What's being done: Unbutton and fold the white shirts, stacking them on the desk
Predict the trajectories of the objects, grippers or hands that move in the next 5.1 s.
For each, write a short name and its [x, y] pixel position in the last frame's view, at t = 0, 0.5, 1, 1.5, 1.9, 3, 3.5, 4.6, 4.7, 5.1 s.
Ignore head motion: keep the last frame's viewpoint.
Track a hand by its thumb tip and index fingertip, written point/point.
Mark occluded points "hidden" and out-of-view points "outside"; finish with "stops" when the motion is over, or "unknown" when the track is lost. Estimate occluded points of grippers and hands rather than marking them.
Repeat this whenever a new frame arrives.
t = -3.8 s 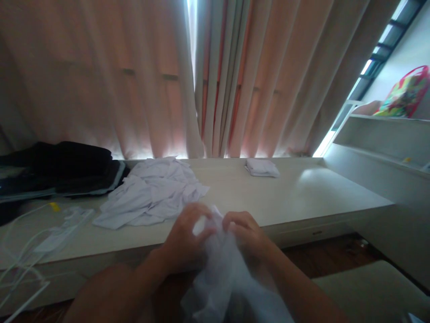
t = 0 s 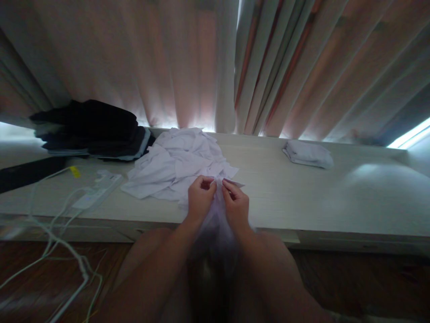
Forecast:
left hand: [215, 182]/[215, 183] [215, 179]/[217, 185] [217, 182]/[217, 186] [219, 184]/[219, 186] [221, 187]/[221, 190] [220, 188]/[220, 192] [223, 189]/[222, 188] [220, 187]/[223, 188] stops
right hand: [223, 187]/[220, 180] [217, 190]/[213, 180] [220, 185]/[218, 185] [221, 186]/[219, 185] [221, 187]/[219, 189] [220, 190]/[219, 192] [222, 189]/[220, 190] stops

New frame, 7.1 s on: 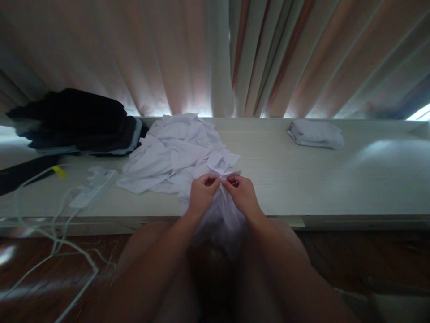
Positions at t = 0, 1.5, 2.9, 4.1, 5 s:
left hand: [222, 179]/[222, 180] [223, 181]/[222, 186] [224, 181]/[224, 178] [225, 191]/[225, 192] [211, 168]/[215, 170]
right hand: [222, 180]/[223, 184] [224, 183]/[223, 186] [225, 178]/[227, 182] [242, 168]/[244, 174] [223, 192]/[230, 200]

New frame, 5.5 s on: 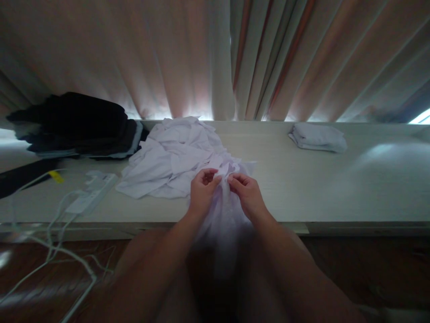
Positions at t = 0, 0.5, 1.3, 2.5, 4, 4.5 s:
left hand: [221, 176]/[218, 171] [226, 181]/[222, 179] [221, 180]/[215, 177] [222, 181]/[218, 182] [226, 186]/[221, 185] [226, 184]/[228, 185]
right hand: [228, 178]/[227, 180] [230, 178]/[228, 180] [225, 186]/[228, 181] stops

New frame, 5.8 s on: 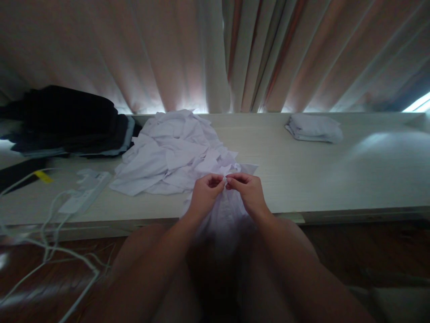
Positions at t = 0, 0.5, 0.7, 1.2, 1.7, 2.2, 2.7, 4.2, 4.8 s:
left hand: [227, 181]/[226, 181] [225, 181]/[224, 182] [223, 180]/[223, 181] [225, 182]/[220, 180] [220, 180]/[215, 179] [226, 181]/[222, 182] [222, 180]/[214, 176] [215, 172]/[207, 171] [212, 195]/[210, 193]
right hand: [227, 179]/[227, 178] [224, 181]/[224, 179] [224, 180]/[224, 178] [225, 182]/[230, 182] [224, 183]/[231, 182] [226, 183]/[233, 182] [227, 185]/[232, 182] [213, 200]/[212, 202] [229, 176]/[227, 179]

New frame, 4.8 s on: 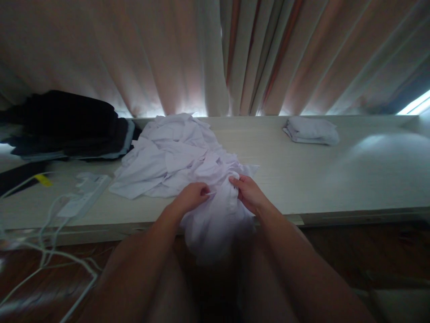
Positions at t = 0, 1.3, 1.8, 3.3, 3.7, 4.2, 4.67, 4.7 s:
left hand: [211, 197]/[209, 195] [218, 175]/[219, 164] [211, 176]/[209, 176] [216, 180]/[218, 184] [218, 181]/[222, 186] [217, 182]/[221, 190] stops
right hand: [228, 178]/[227, 181] [232, 172]/[229, 166] [217, 181]/[217, 181] [222, 181]/[220, 181] [221, 184]/[220, 182] [217, 185]/[216, 181] stops

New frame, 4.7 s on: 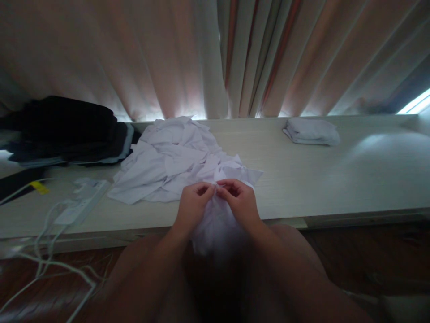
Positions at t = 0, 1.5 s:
right hand: [217, 188]/[218, 185] [222, 193]/[225, 196]

